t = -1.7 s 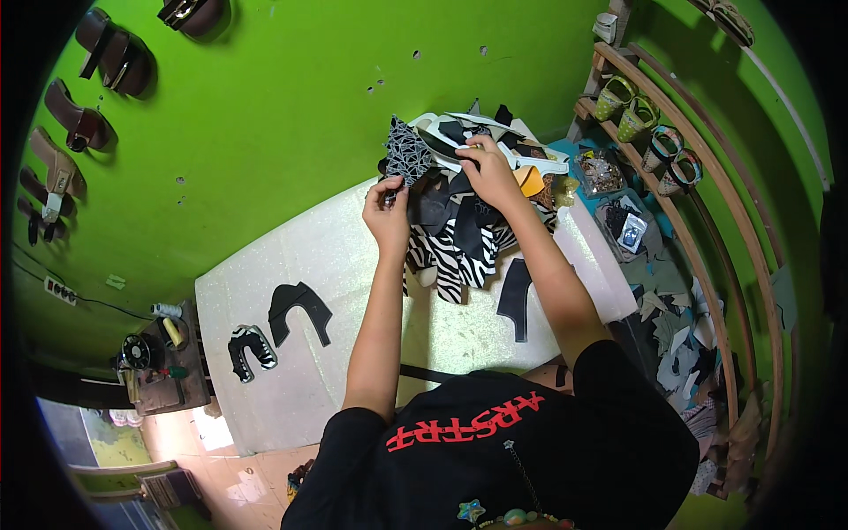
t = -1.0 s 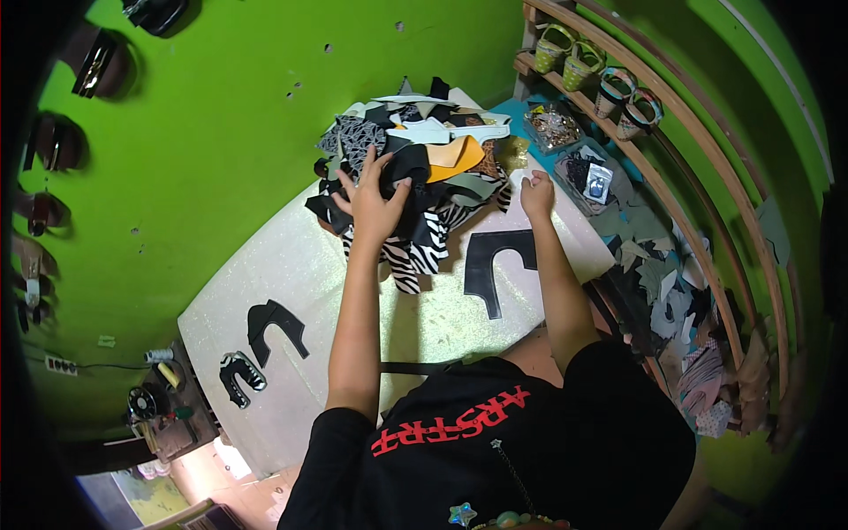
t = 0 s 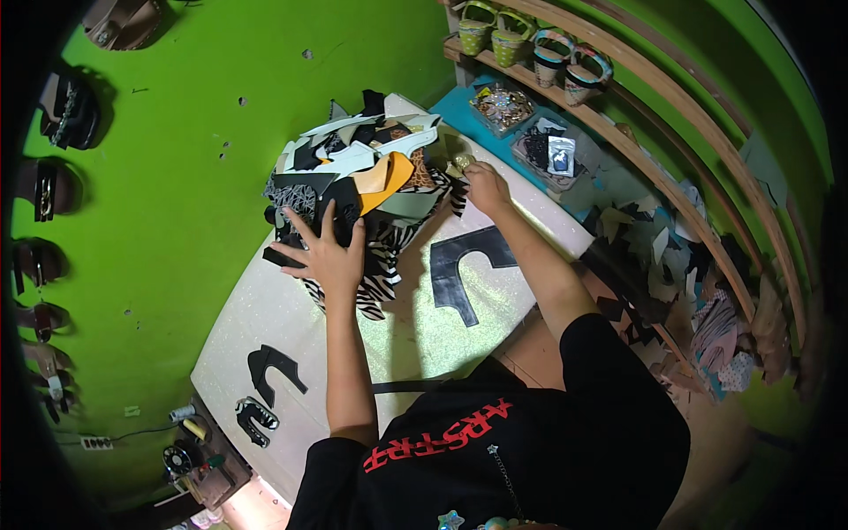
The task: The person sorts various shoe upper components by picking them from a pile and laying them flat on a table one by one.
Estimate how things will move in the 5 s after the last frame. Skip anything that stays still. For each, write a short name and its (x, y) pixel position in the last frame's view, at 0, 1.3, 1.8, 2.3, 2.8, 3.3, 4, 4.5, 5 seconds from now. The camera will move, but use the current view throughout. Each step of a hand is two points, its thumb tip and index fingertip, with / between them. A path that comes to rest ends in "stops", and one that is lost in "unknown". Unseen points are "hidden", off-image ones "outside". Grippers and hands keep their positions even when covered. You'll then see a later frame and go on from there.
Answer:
black speckled U-shaped upper: hidden (418, 322) (418, 322) (418, 322) (418, 322) (418, 326) (425, 333) (284, 273) (301, 257)
zebra-striped piece: hidden hidden hidden hidden (468, 193) (494, 179) (317, 140) (342, 143) (350, 185)
shiny gold piece: (460, 163) (438, 251) (319, 203) (332, 198) (330, 206) (320, 224) stops
grey-green and black leather pieces: hidden (410, 228) (296, 195) (324, 190) (322, 193) (306, 205) stops
left hand: (362, 221)/(332, 203) (425, 253)/(410, 229) (318, 213)/(290, 196) (332, 213)/(288, 190) (343, 225)/(295, 203) (408, 312)/(397, 299) (417, 316)/(411, 314) (283, 271)/(274, 261) (319, 256)/(296, 249)
right hand: (468, 186)/(470, 175) (474, 172)/(484, 167) (460, 183)/(460, 158) (466, 214)/(452, 173) (460, 206)/(459, 179) (489, 178)/(496, 170) (323, 141)/(329, 134) (354, 127)/(358, 141) (365, 184)/(370, 166)

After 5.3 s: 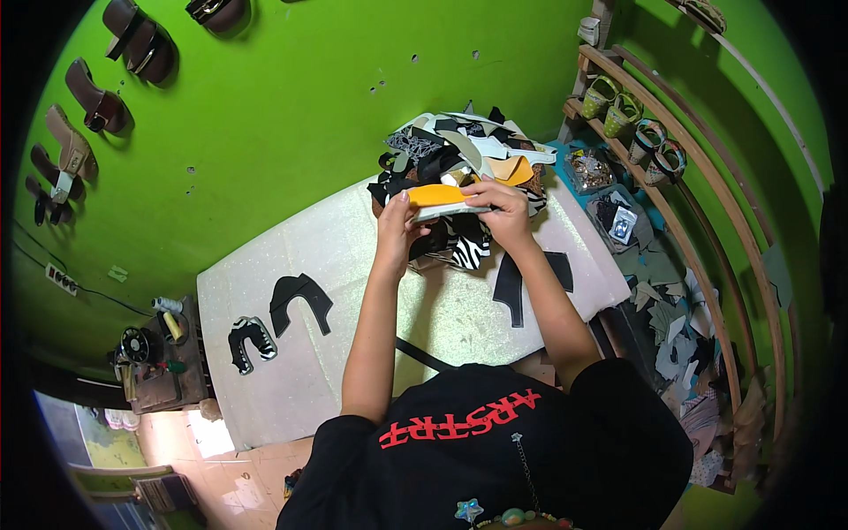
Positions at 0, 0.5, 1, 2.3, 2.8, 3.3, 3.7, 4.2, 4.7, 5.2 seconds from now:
yellow half-moon piece: (436, 195) (400, 213) (394, 261) (238, 335) stops
large black U-shaped leather upper: (510, 270) (510, 270) (510, 270) (510, 270) (510, 270) (510, 270) (510, 270) (510, 270) (529, 262) (522, 253)
left hand: (404, 193)/(420, 193) (377, 219)/(380, 220) (369, 258)/(372, 260) (239, 340)/(241, 340) (245, 339)/(244, 341) (246, 357)/(244, 361) (245, 358)/(236, 355) (347, 317)/(339, 306) (492, 309)/(487, 297) (501, 281)/(495, 277)
right hand: (472, 206)/(472, 202) (481, 199)/(483, 194) (456, 224)/(462, 214) (254, 324)/(259, 321) (260, 323)/(263, 321) (271, 332)/(275, 321) (274, 334)/(278, 324) (398, 290)/(399, 285) (507, 305)/(528, 293) (499, 297)/(504, 296)

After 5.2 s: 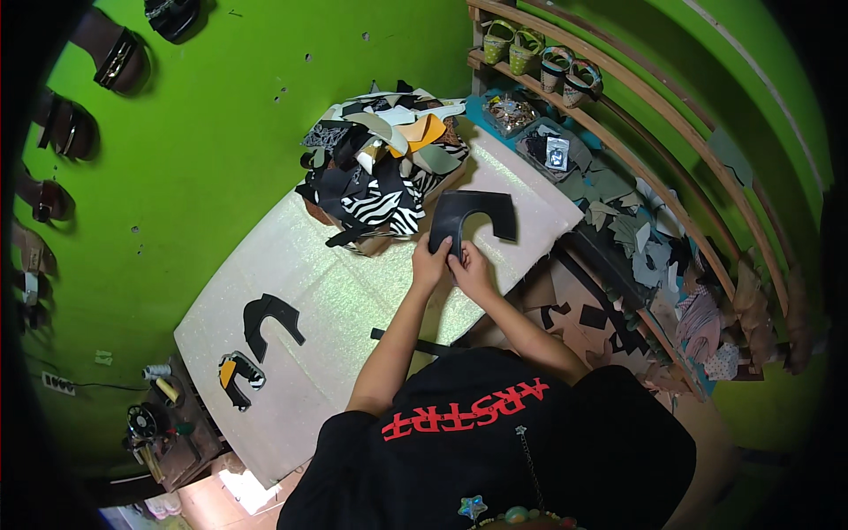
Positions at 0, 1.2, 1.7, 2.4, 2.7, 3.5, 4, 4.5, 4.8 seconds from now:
black and grey web-patterned piece: (309, 146) (309, 146) (324, 142) (344, 137) (323, 130) (280, 237) (247, 302) (252, 308) (260, 310)
large black U-shaped leather upper: (460, 204) (262, 311) (253, 314) stops
left hand: (449, 238)/(443, 236) (275, 354)/(269, 350) (292, 346)/(267, 344) (368, 226)/(343, 200) (392, 193)/(363, 152) (257, 247)/(264, 255) (245, 326)/(241, 324) (250, 331)/(250, 331) (258, 330)/(256, 330)
right hand: (452, 254)/(457, 251) (286, 298)/(285, 289) (287, 251)/(284, 234) (341, 127)/(337, 122) (320, 111)/(319, 105) (262, 229)/(243, 218) (270, 285)/(274, 280) (271, 291)/(272, 286) (279, 292)/(281, 287)

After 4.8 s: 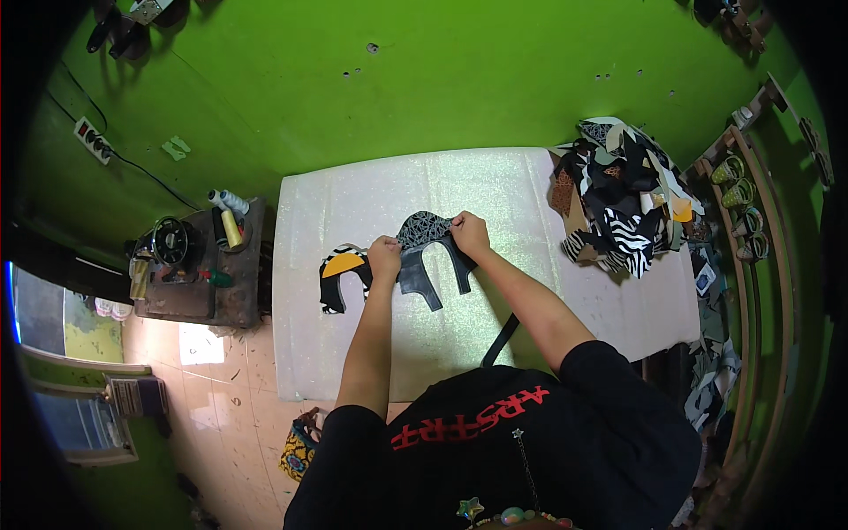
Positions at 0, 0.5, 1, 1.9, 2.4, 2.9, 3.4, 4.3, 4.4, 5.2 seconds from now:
black speckled U-shaped upper: hidden hidden hidden hidden hidden hidden (593, 189) (587, 172) (593, 167) (549, 225)
left hand: (399, 245)/(395, 243) (401, 248)/(396, 247) (403, 248)/(392, 243) (408, 255)/(394, 239) (458, 276)/(446, 257) (567, 248)/(562, 226) (584, 230)/(579, 210) (582, 158)/(576, 154) (584, 154)/(579, 150) (492, 217)/(488, 199)
right hand: (452, 226)/(456, 223) (455, 228)/(458, 226) (455, 229)/(467, 222) (458, 233)/(463, 225) (498, 237)/(497, 230) (634, 206)/(634, 202) (647, 191)/(649, 182) (624, 201)/(626, 181) (624, 201)/(628, 180) (554, 213)/(551, 219)

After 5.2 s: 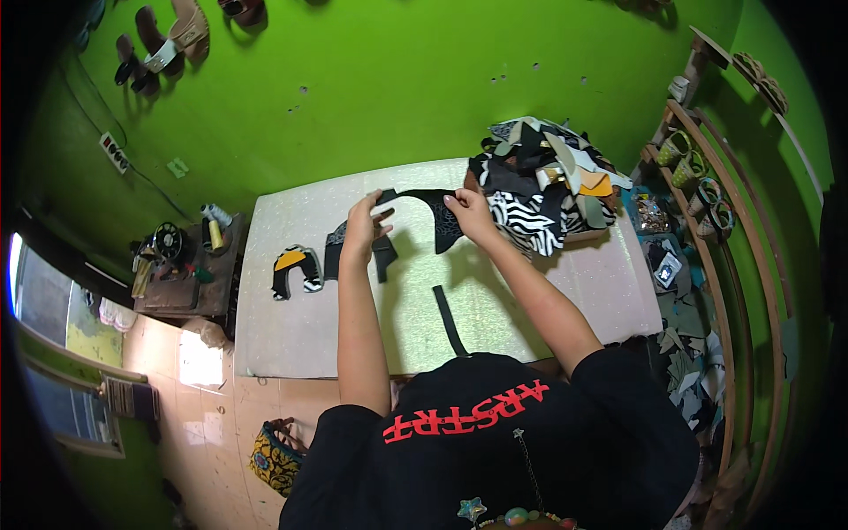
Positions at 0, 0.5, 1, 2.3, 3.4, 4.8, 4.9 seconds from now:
black speckled U-shaped upper: (436, 207) (331, 242) (301, 270) (302, 260) stops
left hand: (374, 199)/(381, 190) (311, 262)/(308, 274) (288, 284)/(287, 280) (287, 281)/(280, 273) (317, 287)/(315, 278) (343, 270)/(339, 253) (365, 266)/(361, 248)
right hand: (443, 198)/(445, 205) (352, 224)/(357, 221) (319, 262)/(317, 253) (327, 266)/(341, 252) (327, 280)/(336, 269) (367, 256)/(372, 232) (388, 250)/(394, 226)

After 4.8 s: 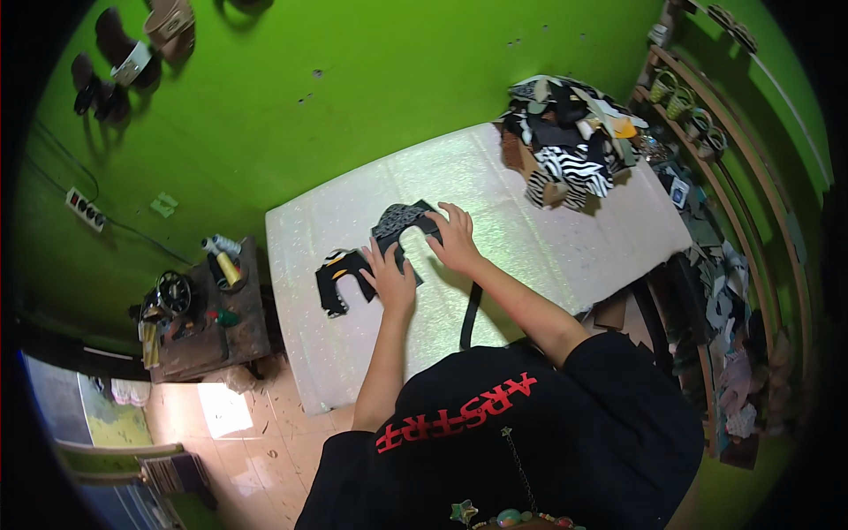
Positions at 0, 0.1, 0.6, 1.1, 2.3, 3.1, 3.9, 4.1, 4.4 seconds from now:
brown half-moon piece: hidden hidden hidden hidden (601, 103) (597, 116) (552, 144) (522, 174) (428, 220)
left hand: (406, 262)/(395, 246) (431, 251)/(421, 233) (533, 198)/(527, 176) (570, 164)/(567, 143) (569, 130)/(571, 113) (557, 157)/(527, 128) (550, 163)/(548, 165) (513, 187)/(510, 183) (413, 238)/(406, 234)
right hand: (431, 240)/(430, 214) (454, 227)/(455, 201) (565, 172)/(571, 153) (599, 141)/(606, 119) (616, 109)/(612, 111) (608, 125)/(608, 122) (561, 159)/(558, 160) (534, 157)/(533, 154) (445, 211)/(447, 207)

